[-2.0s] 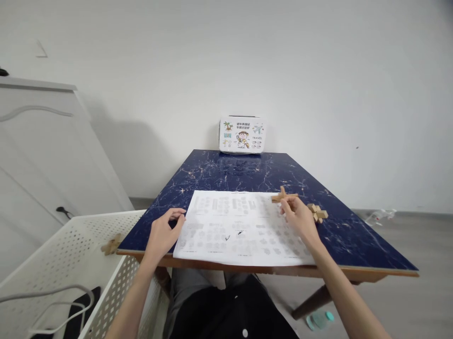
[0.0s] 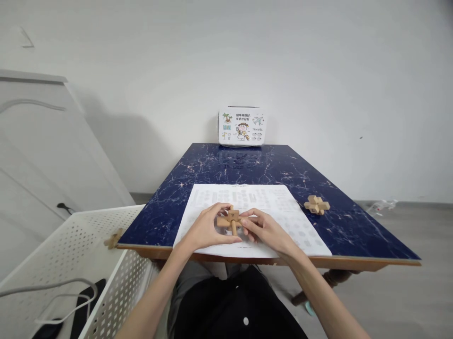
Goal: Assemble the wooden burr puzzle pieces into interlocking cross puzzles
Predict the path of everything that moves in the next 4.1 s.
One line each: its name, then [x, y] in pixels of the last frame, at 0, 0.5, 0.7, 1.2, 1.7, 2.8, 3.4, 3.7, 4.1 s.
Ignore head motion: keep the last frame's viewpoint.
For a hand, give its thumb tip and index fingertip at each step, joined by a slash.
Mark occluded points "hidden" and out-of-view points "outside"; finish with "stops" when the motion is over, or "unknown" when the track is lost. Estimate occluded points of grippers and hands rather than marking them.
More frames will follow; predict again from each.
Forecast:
flat wooden cross puzzle pieces: [233, 221] [231, 220] [231, 221] [229, 219] [234, 230] [234, 210] [249, 211] [262, 216] [268, 214]
slotted wooden slat: hidden hidden [227, 219] [254, 206] [233, 221] [237, 196] [262, 196] [263, 204] hidden
left hand: [240, 242]/[234, 208] [238, 242]/[233, 209] [238, 246]/[233, 210] [238, 243]/[231, 206] [241, 250]/[236, 204] [238, 197]/[238, 212] [247, 210]/[245, 221] [262, 218]/[258, 221] [277, 223]/[273, 204]
right hand: [241, 219]/[240, 221] [240, 216]/[241, 218] [241, 214]/[241, 218] [262, 203]/[262, 207] [243, 220]/[239, 219] [247, 202]/[250, 204] [271, 196]/[269, 200] [270, 204]/[266, 205] [275, 202]/[270, 201]

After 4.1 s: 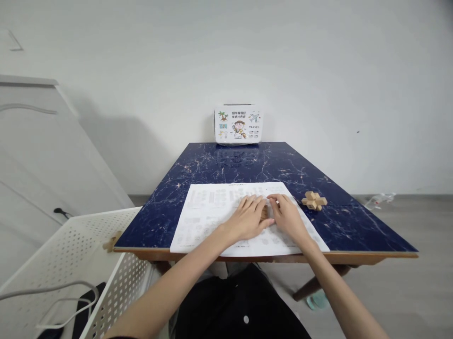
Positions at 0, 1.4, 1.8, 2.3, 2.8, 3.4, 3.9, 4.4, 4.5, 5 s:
flat wooden cross puzzle pieces: [265, 212] [202, 191] [194, 194] stops
pale wooden burr puzzle pieces: [314, 201] [312, 199] [272, 203] [244, 211] [243, 218] [240, 210] [226, 203] [238, 206] [237, 205] [236, 198]
left hand: [274, 221]/[270, 202] [205, 190]/[207, 188] [238, 212]/[238, 195] [252, 230]/[251, 199] [244, 225]/[252, 218] [238, 196]/[250, 219] [225, 194]/[226, 207] [237, 199]/[243, 200] [236, 199]/[242, 196] [238, 199]/[237, 201]
right hand: [272, 200]/[267, 199] [317, 200]/[319, 197] [282, 203]/[278, 198] [255, 215]/[252, 211] [255, 217]/[246, 211] [249, 213]/[242, 197] [259, 209]/[258, 207] [245, 213]/[240, 209] [247, 212]/[243, 207] [268, 206]/[268, 202]

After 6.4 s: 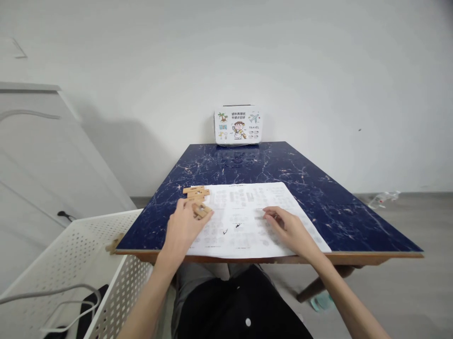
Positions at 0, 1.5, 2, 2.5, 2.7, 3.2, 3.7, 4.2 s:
pale wooden burr puzzle pieces: [200, 210] [191, 215] stops
smartphone with cable: [91, 309] hidden hidden hidden [80, 279] [89, 274] [83, 276] [83, 278]

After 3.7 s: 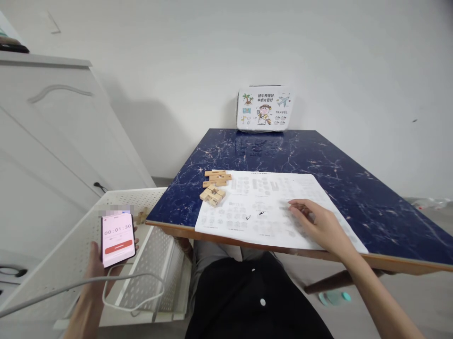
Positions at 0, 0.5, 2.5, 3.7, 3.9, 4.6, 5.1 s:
pale wooden burr puzzle pieces: [212, 195] [212, 195] [212, 195] [218, 199] [223, 201] stops
smartphone with cable: [118, 236] [117, 238] [129, 256] stops
left hand: [96, 238]/[123, 228] [94, 242]/[120, 228] [159, 315]/[150, 328] [209, 188]/[210, 185] [209, 189]/[211, 187] [217, 188]/[212, 172] [216, 193]/[216, 175]
right hand: [293, 209]/[290, 205] [293, 210]/[290, 205] [278, 203]/[273, 201] [221, 208]/[221, 193] [226, 210]/[225, 194] [236, 199]/[235, 191] [228, 182]/[225, 176]

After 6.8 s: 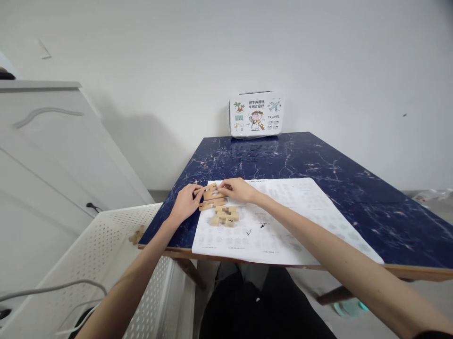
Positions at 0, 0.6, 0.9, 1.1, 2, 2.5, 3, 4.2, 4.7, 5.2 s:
pale wooden burr puzzle pieces: [224, 217] [224, 217] [223, 215] [230, 222] [240, 213] [236, 210] [220, 196] [223, 199] stops
left hand: [202, 190]/[205, 191] [204, 189]/[208, 188] [206, 190]/[207, 187] [214, 202]/[217, 199] [242, 210]/[242, 211] [234, 208]/[235, 208] [225, 201]/[226, 206] [220, 205]/[221, 214] [219, 205]/[218, 216] [221, 205]/[222, 214]
right hand: [220, 190]/[220, 193] [232, 213]/[229, 204] [226, 227]/[226, 210] [233, 233]/[229, 216] [253, 221]/[248, 218] [253, 225]/[248, 218] [248, 209]/[248, 207] [254, 213]/[253, 208] stops

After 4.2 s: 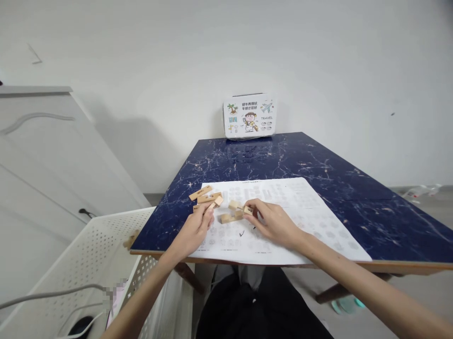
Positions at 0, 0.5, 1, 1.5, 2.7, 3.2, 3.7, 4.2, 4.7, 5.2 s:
pale wooden burr puzzle pieces: [215, 202] [215, 202] [214, 202] [221, 211] [221, 208] [222, 207] [219, 207] [223, 206] [214, 190] [213, 191]
left hand: [212, 209]/[214, 217] [212, 208]/[211, 219] [213, 209]/[215, 217] [218, 210]/[224, 220] [226, 215]/[229, 228] [227, 214]/[232, 232] [225, 212]/[227, 230] [227, 212]/[233, 230] [224, 191]/[221, 203] [219, 191]/[218, 197]
right hand: [246, 215]/[245, 210] [246, 216]/[246, 211] [246, 216]/[245, 211] [247, 207]/[243, 204] [242, 218]/[230, 213] [242, 217]/[230, 213] [236, 225]/[225, 218] [238, 221]/[233, 218] [234, 210]/[230, 202] [239, 218]/[239, 217]

